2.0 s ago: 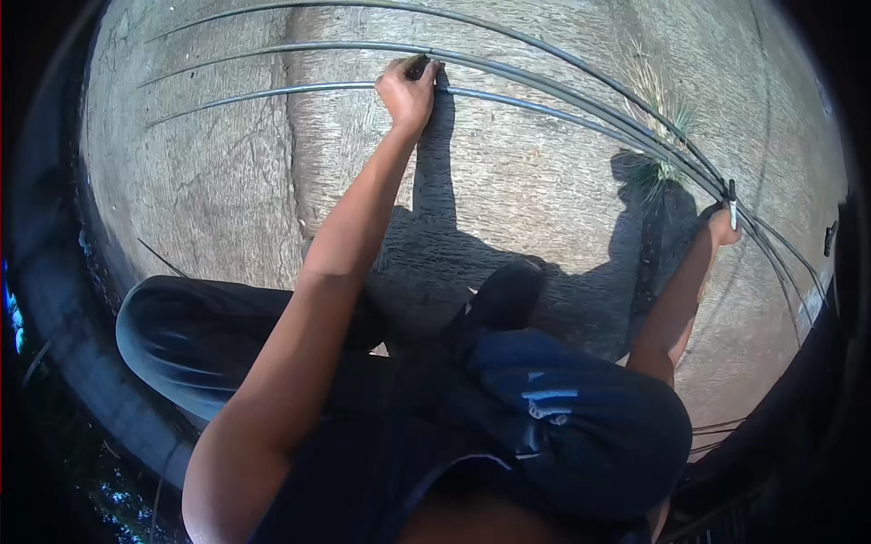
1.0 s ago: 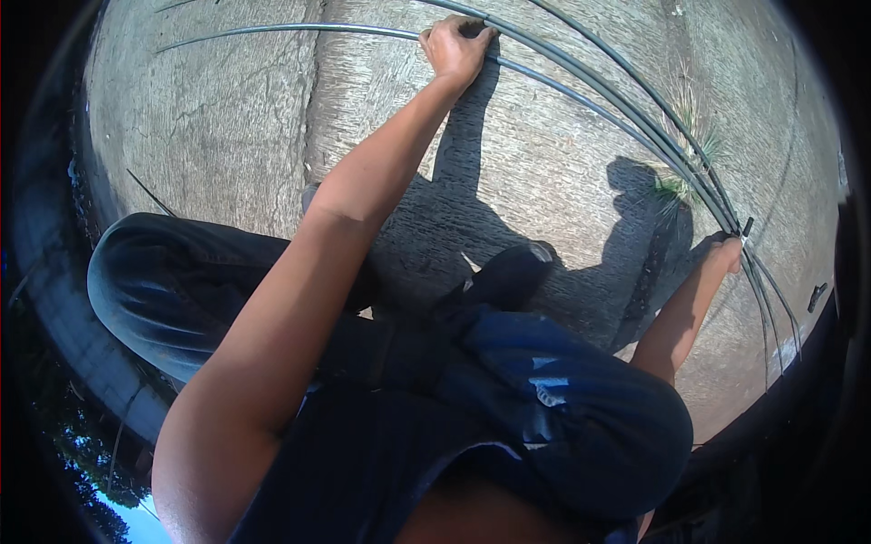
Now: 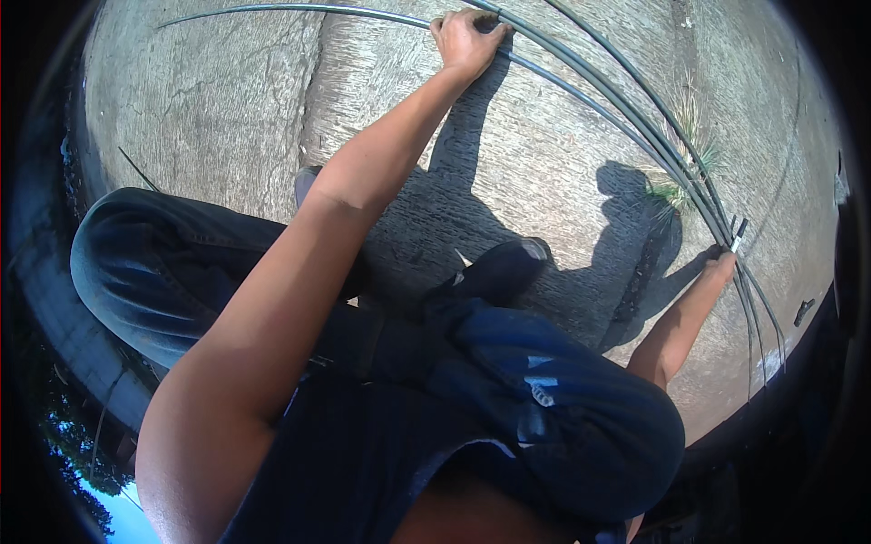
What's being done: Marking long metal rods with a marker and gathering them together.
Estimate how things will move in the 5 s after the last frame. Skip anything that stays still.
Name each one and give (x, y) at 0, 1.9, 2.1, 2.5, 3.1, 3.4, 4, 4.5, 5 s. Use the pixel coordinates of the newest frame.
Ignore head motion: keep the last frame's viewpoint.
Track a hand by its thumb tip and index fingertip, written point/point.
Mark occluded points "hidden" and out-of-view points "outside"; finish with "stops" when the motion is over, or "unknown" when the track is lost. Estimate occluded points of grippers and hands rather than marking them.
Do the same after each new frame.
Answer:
white marker with black cap: (738, 237) (716, 257) (670, 251) (704, 270) (694, 285) (702, 279) (719, 317) (728, 348) (746, 330)
shorter gray-green metal rod: (659, 146) (675, 164) (675, 173) (706, 202) (655, 188) (672, 186) (704, 205) (741, 269) (739, 262)
left hand: (511, 28)/(491, 17) (495, 24)/(477, 15) (507, 31)/(488, 2) (640, 187)/(666, 167) (612, 197)/(636, 166) (625, 203)/(648, 171) (688, 237)/(704, 212) (731, 314)/(746, 307) (741, 306)/(750, 301)
right hand: (727, 247)/(726, 250) (711, 258)/(715, 269) (673, 264)/(686, 277) (703, 277)/(715, 281) (691, 286)/(707, 285) (701, 280)/(714, 278) (724, 308)/(727, 306) (731, 346)/(735, 346) (748, 327)/(755, 331)

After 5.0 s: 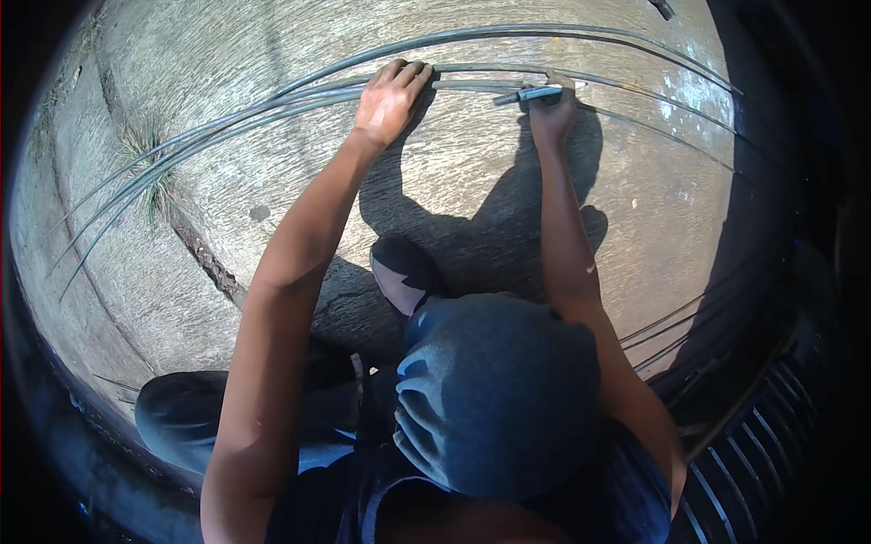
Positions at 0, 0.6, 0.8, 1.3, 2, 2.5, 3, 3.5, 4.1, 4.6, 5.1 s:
white marker with black cap: (531, 94) (540, 84) (539, 83) (537, 79) (526, 81) (594, 109) (569, 81) (571, 68) (570, 65) stops
shorter gray-green metal rod: (204, 139) (214, 128) (213, 129) (219, 125) (206, 137) (217, 133) (239, 121) (233, 122) (222, 129) stops
left hand: (422, 92)/(430, 68) (434, 84)/(433, 75) (432, 84)/(431, 75) (431, 83)/(431, 76) (424, 83)/(432, 62) (407, 87)/(428, 56) (414, 78)/(413, 37) (415, 77)/(408, 43) (415, 79)/(410, 52) stops
right hand: (530, 88)/(551, 78) (537, 78)/(545, 67) (532, 76)/(541, 65) (527, 70)/(538, 62) (521, 73)/(531, 62) (579, 89)/(569, 85) (536, 66)/(543, 65) (540, 55)/(544, 62) (537, 57)/(537, 61) stops

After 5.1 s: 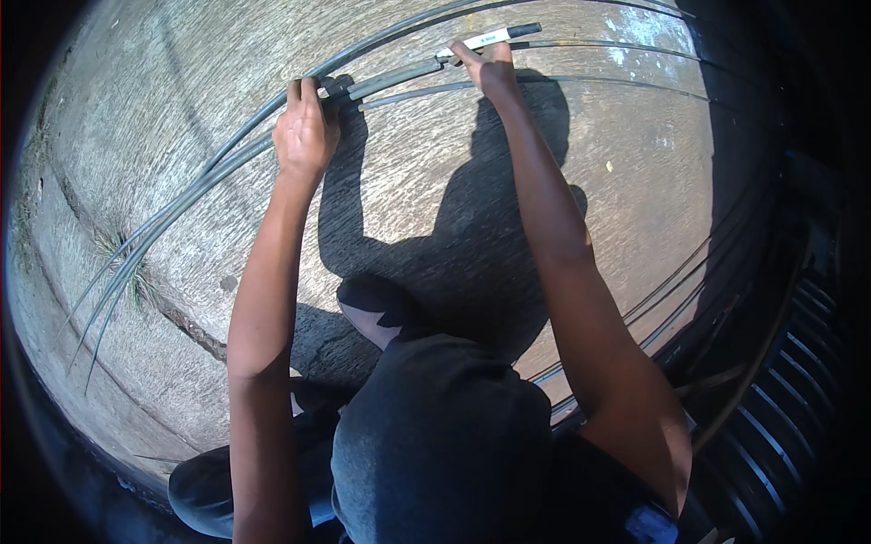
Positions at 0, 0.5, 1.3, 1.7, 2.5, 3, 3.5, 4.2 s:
white marker with black cap: (487, 39) (491, 38) (491, 40) (493, 39) (492, 39) (538, 81) (595, 114) (595, 100)
shorter gray-green metal rod: (166, 220) (166, 221) (166, 223) (168, 220) (169, 219) (165, 222) (191, 189) (372, 105)
left hand: (334, 106)/(315, 86) (334, 106)/(315, 82) (333, 106)/(316, 84) (333, 105)/(321, 86) (333, 105)/(326, 90) (330, 113)/(325, 98) (343, 121)/(345, 104) (485, 88)/(478, 69)
right hand: (447, 41)/(453, 48) (452, 45)/(458, 55) (451, 46)/(457, 57) (454, 46)/(458, 58) (449, 49)/(469, 55) (521, 55)/(520, 51) (584, 102)/(601, 94) (573, 94)/(580, 82)

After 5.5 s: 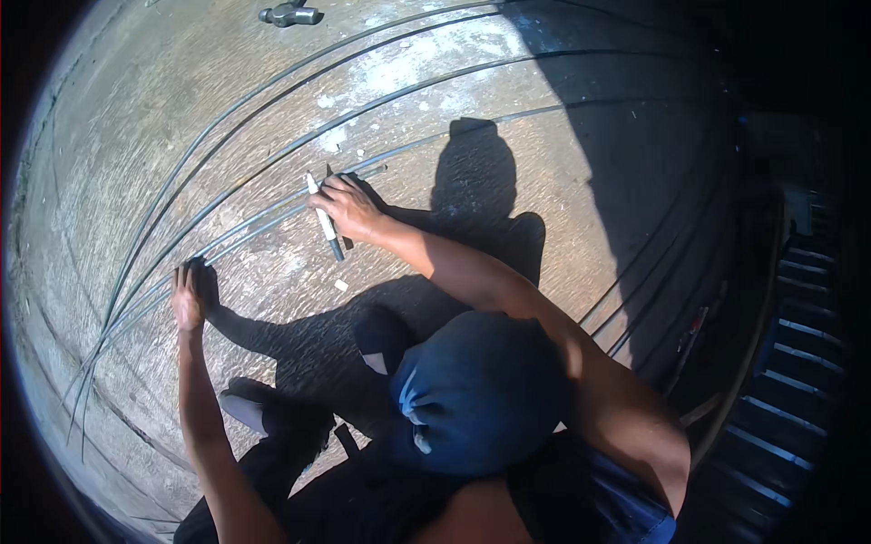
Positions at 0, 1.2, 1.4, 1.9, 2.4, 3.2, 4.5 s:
white marker with black cap: (324, 218) (422, 206) (398, 206) (403, 146) (406, 153) (369, 131) (242, 193)
shorter gray-green metal rod: (197, 261) (278, 254) (284, 249) (264, 183) (277, 182) (289, 161) (277, 163)
left hand: (203, 274)/(200, 259) (259, 294)/(242, 271) (224, 296)/(223, 275) (199, 230)/(193, 212) (207, 238)/(201, 218) (174, 243)/(159, 235) (181, 258)/(167, 251)
right hand: (333, 213)/(312, 202) (411, 207)/(408, 184) (404, 211)/(391, 196) (401, 144)/(389, 131) (400, 142)/(393, 130) (356, 123)/(353, 105) (247, 190)/(225, 184)

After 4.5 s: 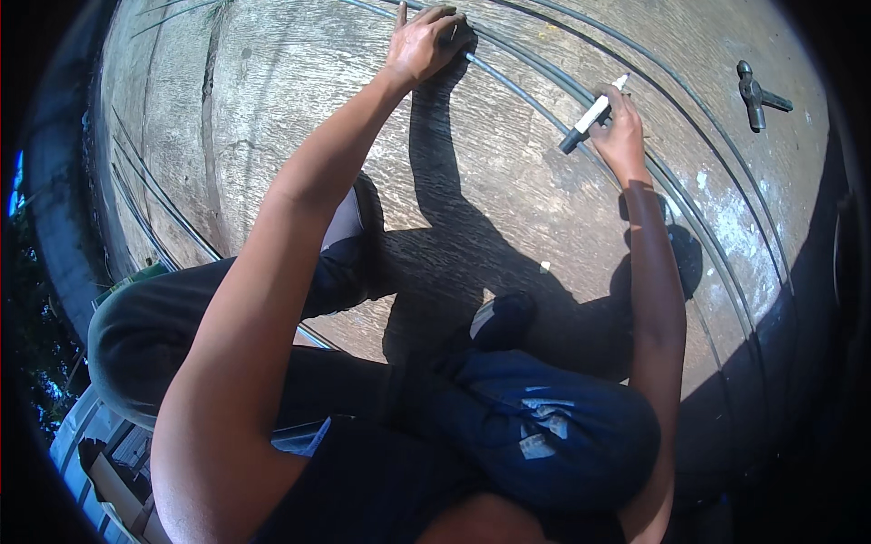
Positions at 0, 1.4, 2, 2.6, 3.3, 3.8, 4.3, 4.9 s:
white marker with black cap: (593, 113) (583, 97) (580, 96) (652, 226) (714, 256) (740, 320) (727, 307) (730, 377)
shorter gray-green metal rod: (637, 147) (648, 151) (658, 159) (681, 198) (658, 186) (672, 208) (721, 267) (738, 298)
left hand: (466, 45)/(462, 22) (492, 36)/(498, 41) (495, 34)/(497, 41) (485, 28)/(485, 36) (443, 33)/(448, 44) (425, 27)/(454, 48) (633, 74)/(610, 45) (737, 341)/(753, 329)
right hand: (597, 117)/(597, 90) (590, 98)/(592, 73) (588, 98)/(591, 73) (650, 211)/(671, 211) (724, 262)/(736, 244) (742, 321)/(753, 311) (731, 301)/(744, 300) (733, 373)/(745, 369)

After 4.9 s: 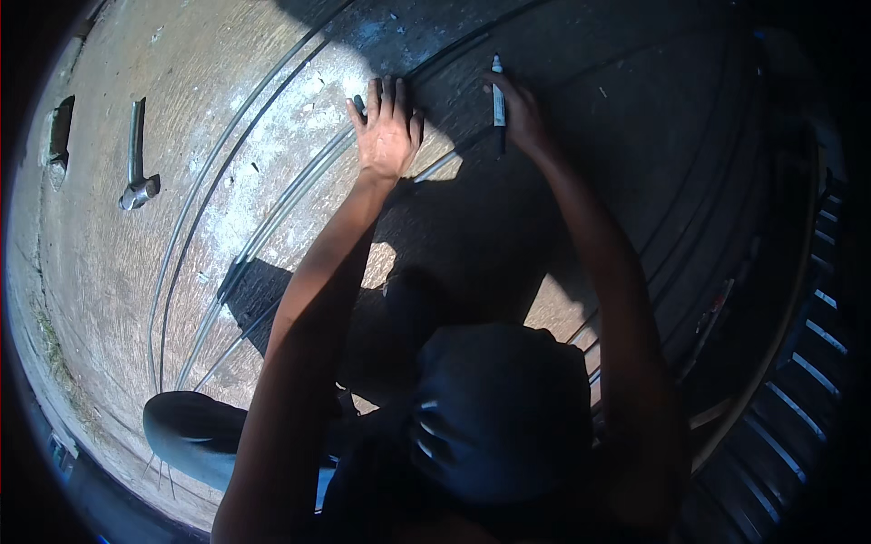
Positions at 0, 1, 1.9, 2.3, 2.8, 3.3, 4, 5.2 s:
white marker with black cap: (498, 103) (478, 79) (503, 5) stops
shorter gray-green metal rod: (327, 155) (325, 160) (361, 123) stops
left hand: (416, 114)/(399, 82) (404, 128)/(386, 102) (471, 53)/(465, 38) stops
right hand: (494, 95)/(486, 72) (469, 80)/(460, 59) (484, 16)/(479, 21) (480, 20)/(479, 26) (480, 22)/(476, 26) stops

